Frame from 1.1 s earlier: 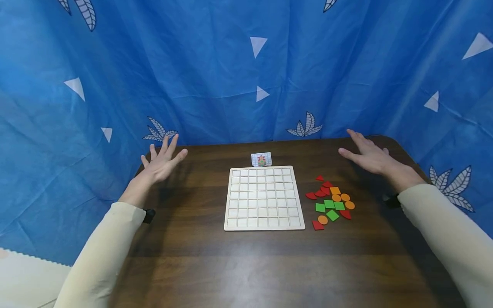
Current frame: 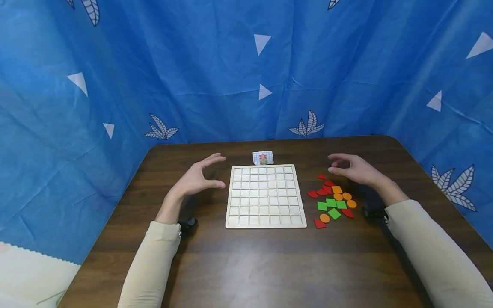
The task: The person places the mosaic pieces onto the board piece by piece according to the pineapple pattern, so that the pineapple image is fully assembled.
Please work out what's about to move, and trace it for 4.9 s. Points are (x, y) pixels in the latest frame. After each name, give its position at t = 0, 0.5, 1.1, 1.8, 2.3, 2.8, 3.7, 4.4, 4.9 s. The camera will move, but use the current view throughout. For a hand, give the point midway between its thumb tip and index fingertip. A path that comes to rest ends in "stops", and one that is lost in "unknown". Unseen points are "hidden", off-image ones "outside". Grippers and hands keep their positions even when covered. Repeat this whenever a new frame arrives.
red triangle tile: (322, 177) (322, 177) (321, 177) (321, 176) (311, 169) (279, 166) (261, 175) stops
left hand: (224, 172) (233, 186) (234, 197) stops
right hand: (330, 164) (325, 173) (323, 177) (324, 178) (311, 171) (279, 168) (262, 177) (263, 178) (283, 176)

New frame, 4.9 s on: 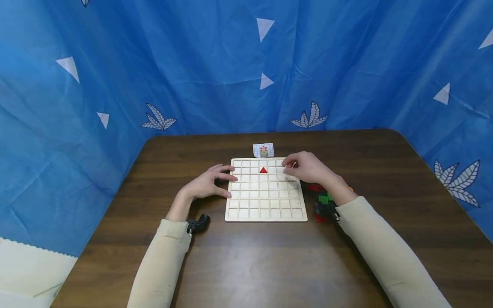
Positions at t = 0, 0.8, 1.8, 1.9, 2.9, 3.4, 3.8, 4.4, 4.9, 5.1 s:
red quarter-circle tile: hidden hidden (333, 175) (333, 175) (336, 173) (340, 176) (338, 171) (291, 168) (264, 173) (259, 175)
right hand: (284, 170) (331, 178) (336, 175) (336, 175) (338, 173) (343, 178) (338, 174) (290, 171) (262, 176) (256, 178)

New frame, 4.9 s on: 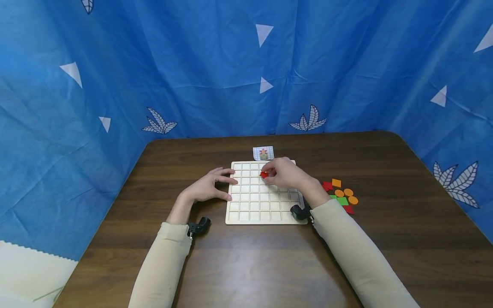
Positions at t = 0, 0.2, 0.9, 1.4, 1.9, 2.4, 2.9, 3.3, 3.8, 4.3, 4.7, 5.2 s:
red quarter-circle tile: (264, 175) (259, 177) (255, 180) stops
orange square tile: (337, 183) (337, 183) (337, 183) (337, 183) (337, 183) (337, 183) (337, 182) (340, 180) (330, 174) (297, 171) (275, 176) (263, 181)
right hand: (262, 178) (256, 181) (254, 183) (255, 183) (271, 177) (322, 174) (337, 181) (341, 181) (330, 175) (297, 173) (274, 178) (263, 183)

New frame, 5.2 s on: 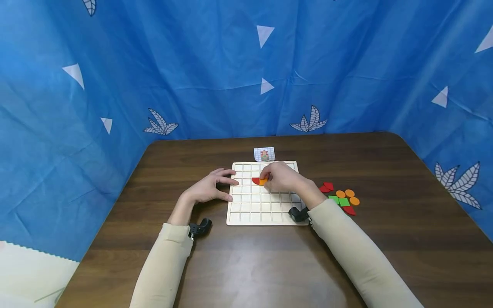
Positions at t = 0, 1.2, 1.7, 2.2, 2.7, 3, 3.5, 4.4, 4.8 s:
red quarter-circle tile: (329, 186) hidden hidden (328, 183) (335, 179) (339, 179) (341, 178) (325, 173) (295, 172)
right hand: (263, 184) (297, 182) (320, 181) (330, 182) (339, 179) (340, 178) (340, 181) (322, 176) (291, 177)

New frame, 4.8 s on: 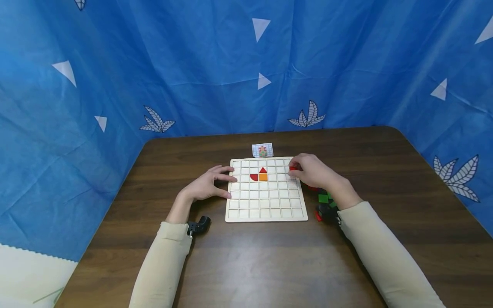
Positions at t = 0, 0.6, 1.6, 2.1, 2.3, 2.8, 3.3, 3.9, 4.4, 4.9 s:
red quarter-circle tile: (293, 169) (272, 172) (272, 178) stops
right hand: (290, 173) (270, 177) (269, 178) (277, 179) (291, 179) (323, 194) (344, 208) (351, 213) (348, 214) (350, 218)

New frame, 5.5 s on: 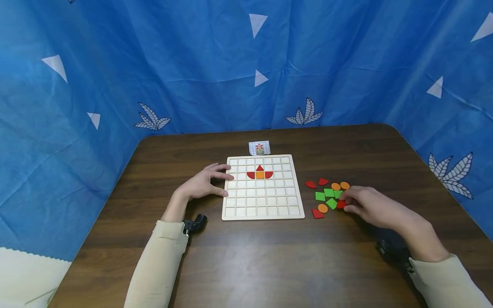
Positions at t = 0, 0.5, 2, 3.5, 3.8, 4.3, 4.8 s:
red quarter-circle tile: (341, 204) (307, 186) (252, 184) stops
right hand: (344, 209) (309, 191) (253, 186) (295, 181) (315, 177) (340, 183) (350, 185)

